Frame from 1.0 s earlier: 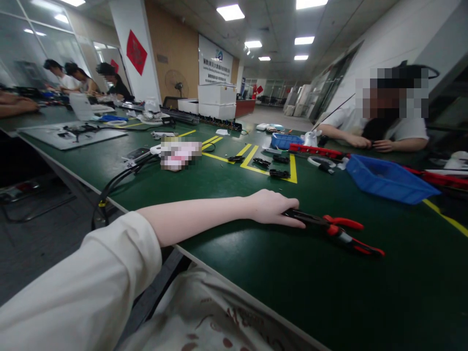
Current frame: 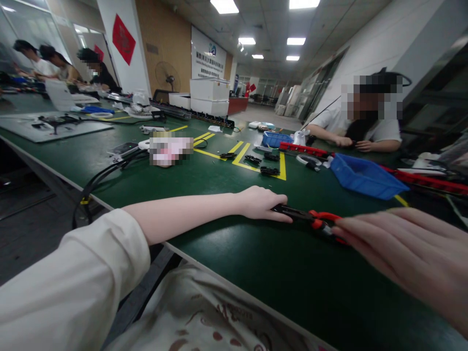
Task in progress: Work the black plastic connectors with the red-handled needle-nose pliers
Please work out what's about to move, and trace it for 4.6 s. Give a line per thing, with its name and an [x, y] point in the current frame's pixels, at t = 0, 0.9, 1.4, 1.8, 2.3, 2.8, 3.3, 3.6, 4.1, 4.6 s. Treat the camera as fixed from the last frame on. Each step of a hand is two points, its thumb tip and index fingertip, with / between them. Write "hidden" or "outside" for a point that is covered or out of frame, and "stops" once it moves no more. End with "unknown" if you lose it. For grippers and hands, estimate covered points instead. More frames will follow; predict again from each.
red-handled needle-nose pliers: [315, 219] [317, 222] [321, 214] [322, 218] [322, 219] [320, 223] [321, 222] [325, 220] [324, 223] [320, 224]
right hand: [358, 244]/[354, 229] [319, 234]/[319, 221] [322, 223]/[323, 201] [325, 225]/[330, 206] [326, 225]/[334, 207] [325, 231]/[326, 217] [323, 231]/[325, 218] [328, 227]/[328, 213] [325, 232]/[327, 219] [318, 236]/[322, 225]

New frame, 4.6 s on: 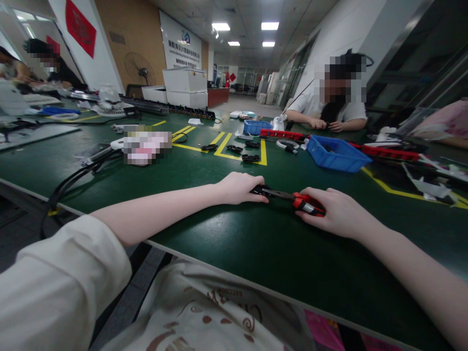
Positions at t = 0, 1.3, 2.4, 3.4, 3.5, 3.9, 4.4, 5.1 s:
right hand: [296, 212]/[300, 202] [297, 210]/[301, 201] [296, 211]/[300, 205] [302, 206]/[302, 189] stops

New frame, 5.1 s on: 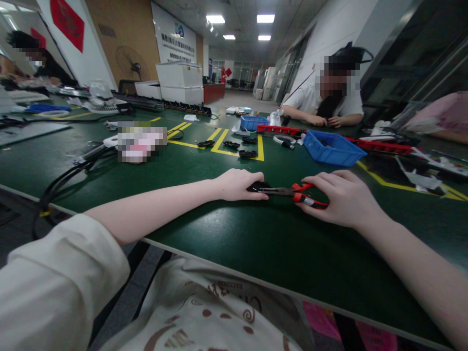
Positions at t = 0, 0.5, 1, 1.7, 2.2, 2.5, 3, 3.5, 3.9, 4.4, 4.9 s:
right hand: [299, 200]/[300, 185] [297, 204]/[300, 192] [299, 203]/[301, 189] [299, 202]/[301, 191] [297, 204]/[301, 194] [296, 204]/[300, 198] [296, 205]/[301, 194] [299, 204]/[302, 192] [300, 202]/[302, 190] [301, 203]/[306, 190] [302, 198]/[308, 185]

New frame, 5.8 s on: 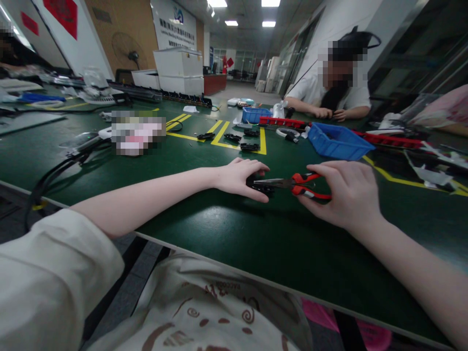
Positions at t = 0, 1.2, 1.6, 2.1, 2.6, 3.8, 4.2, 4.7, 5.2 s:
red-handled needle-nose pliers: [298, 184] [276, 205] [272, 212] [273, 212] [272, 210] [302, 185] stops
black plastic connector: [260, 184] [265, 193] [266, 193] [271, 193] [267, 189] [259, 185] stops
left hand: [264, 198]/[268, 172] [273, 214]/[282, 207] [290, 212]/[285, 208] [279, 207]/[281, 202] [287, 215]/[290, 195] [259, 193]/[263, 181] [260, 190]/[265, 181] [259, 187]/[262, 186] [258, 187]/[263, 186]
right hand: [301, 190]/[303, 165] [273, 210]/[267, 187] [274, 213]/[269, 184] [273, 210]/[269, 182] [275, 210]/[274, 180] [304, 192]/[308, 173] [301, 192]/[307, 175] [304, 189]/[307, 170] [302, 193]/[305, 176]

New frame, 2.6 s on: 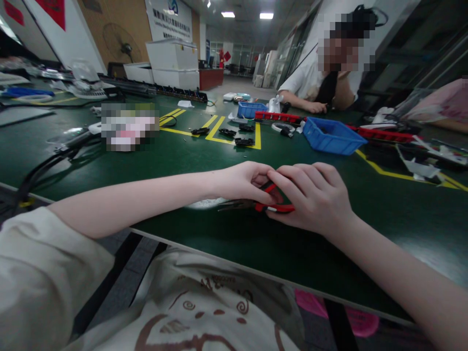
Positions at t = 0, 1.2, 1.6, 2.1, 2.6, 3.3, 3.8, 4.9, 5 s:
red-handled needle-nose pliers: [265, 203] [295, 179] [293, 178] [296, 174] [294, 177] [294, 180] stops
black plastic connector: [260, 181] [252, 179] [252, 176] stops
left hand: [278, 206]/[282, 187] [252, 186]/[257, 175] [253, 184]/[259, 174] [253, 181]/[256, 180] [252, 180]/[257, 180] [255, 184]/[258, 171] [260, 186]/[252, 171] stops
right hand: [267, 203]/[267, 173] [297, 185]/[301, 167] [294, 185]/[300, 168] [297, 182]/[301, 164] [295, 186]/[299, 169] [291, 190]/[299, 175] [289, 188]/[294, 178] [291, 187]/[295, 174] [291, 187]/[294, 174]

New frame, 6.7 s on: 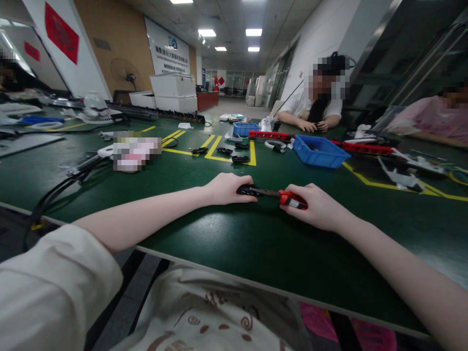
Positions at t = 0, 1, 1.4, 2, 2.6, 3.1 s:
right hand: [280, 206]/[285, 202] [281, 203]/[285, 196] [284, 203]/[286, 193] stops

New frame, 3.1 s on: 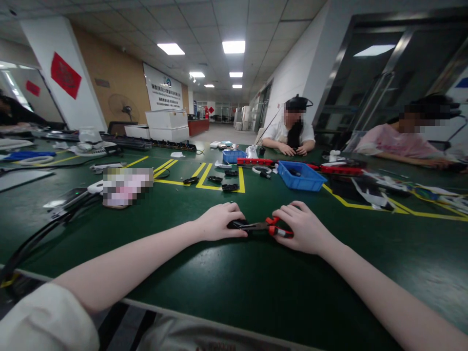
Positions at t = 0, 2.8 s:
red-handled needle-nose pliers: [271, 226] [257, 212]
right hand: [274, 232]/[272, 219] [256, 217]/[256, 205]

